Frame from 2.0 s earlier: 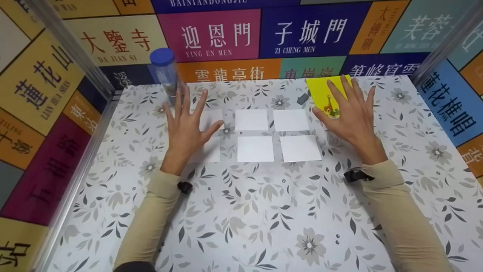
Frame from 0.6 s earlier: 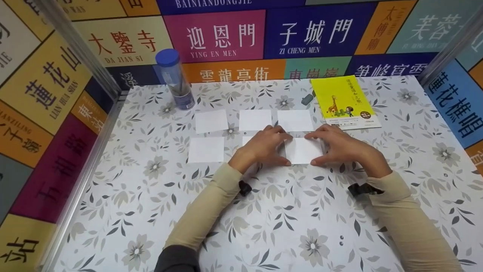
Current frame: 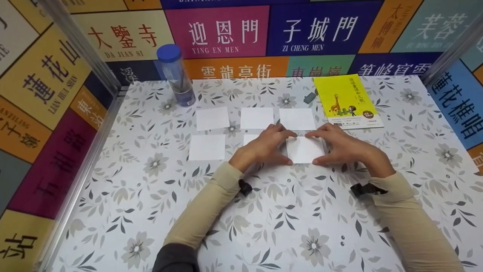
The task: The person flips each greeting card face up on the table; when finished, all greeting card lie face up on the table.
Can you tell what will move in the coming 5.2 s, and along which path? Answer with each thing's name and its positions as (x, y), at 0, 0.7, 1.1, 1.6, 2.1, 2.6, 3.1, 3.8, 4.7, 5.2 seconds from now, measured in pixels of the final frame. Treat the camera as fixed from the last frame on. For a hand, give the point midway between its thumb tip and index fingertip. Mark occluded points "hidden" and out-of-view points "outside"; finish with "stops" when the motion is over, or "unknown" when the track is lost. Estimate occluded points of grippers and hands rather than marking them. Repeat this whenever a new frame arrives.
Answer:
white card with red calligraphy 桃李满天下: (306, 150) (306, 150) (306, 150) (306, 146) (305, 148) (304, 144) (305, 134) (308, 149) stops
left hand: (298, 146) (299, 146) (299, 145) (301, 140) (301, 127) (304, 126) (298, 119) (298, 154) (284, 137) (263, 141)
right hand: (314, 145) (317, 144) (322, 147) (320, 142) (309, 128) (314, 125) (321, 124) (315, 144) (305, 136) (274, 140)

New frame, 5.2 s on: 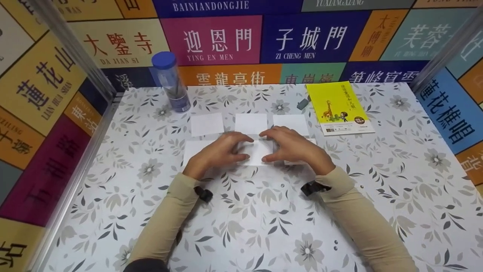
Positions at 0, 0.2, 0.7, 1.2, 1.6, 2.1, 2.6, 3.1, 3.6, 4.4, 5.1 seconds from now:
white card with pink carnations: (256, 153) (255, 152) (256, 152) (253, 142) (250, 140) (258, 134) (254, 138) (252, 150) stops
left hand: (256, 146) (254, 150) (254, 145) (254, 134) (257, 133) (255, 125) (249, 126) (250, 137) (251, 147) (250, 150) (227, 146)
right hand: (268, 146) (267, 149) (267, 147) (264, 133) (261, 128) (263, 125) (266, 127) (265, 146) (266, 148) (263, 148) (240, 153)

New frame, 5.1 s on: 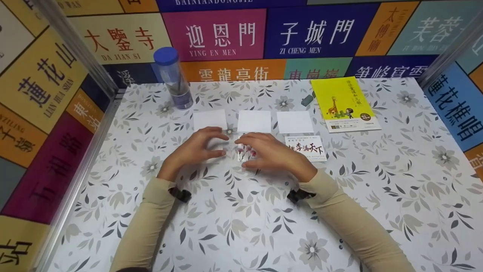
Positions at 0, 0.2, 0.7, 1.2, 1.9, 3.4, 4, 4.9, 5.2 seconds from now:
left hand: (230, 143) (219, 146) (210, 146) (207, 148) (206, 153) (202, 132) (201, 141) (216, 130) (237, 128)
right hand: (244, 151) (228, 151) (219, 152) (218, 158) (222, 156) (215, 137) (220, 148) (231, 138) (273, 125)

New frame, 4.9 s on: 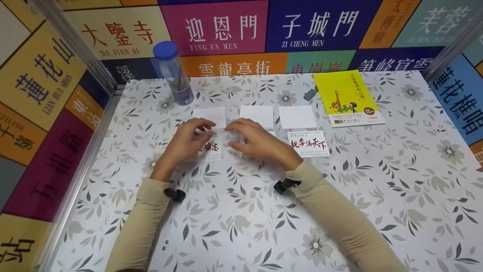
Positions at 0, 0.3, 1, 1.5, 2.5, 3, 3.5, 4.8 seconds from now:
white card with red calligraphy 老师您辛苦了: (297, 116) (297, 116) (299, 117) (300, 118) (311, 113) (304, 115) stops
left hand: (218, 126) (239, 124) (286, 115) (290, 115) (311, 110) (295, 123) (288, 119) (249, 116)
right hand: (233, 134) (275, 120) (312, 114) (312, 114) (323, 96) (319, 109) (315, 111) (271, 113)

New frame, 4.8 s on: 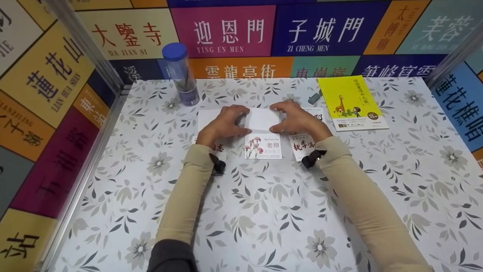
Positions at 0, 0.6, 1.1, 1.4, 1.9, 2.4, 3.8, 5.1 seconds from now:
white card with sunflowers: (263, 119) (265, 117) (261, 106) (260, 103) (262, 111) (260, 118) stops
left hand: (254, 118) (256, 112) (255, 99) (266, 96) (264, 112) (257, 125) (208, 122) (224, 106)
right hand: (276, 116) (278, 116) (271, 101) (265, 92) (275, 97) (275, 114) (236, 125) (225, 109)

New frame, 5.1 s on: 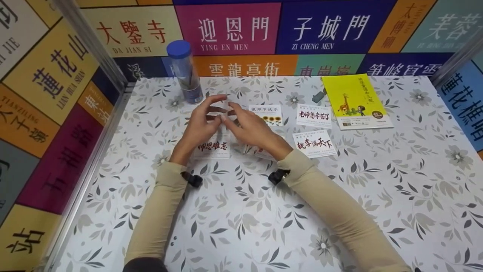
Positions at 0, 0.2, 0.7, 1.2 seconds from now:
white card with pink blossoms: (223, 110) (227, 109) (227, 97) (222, 99)
left hand: (229, 104) (232, 104) (227, 100) (213, 95)
right hand: (230, 107) (233, 103) (243, 102) (242, 101)

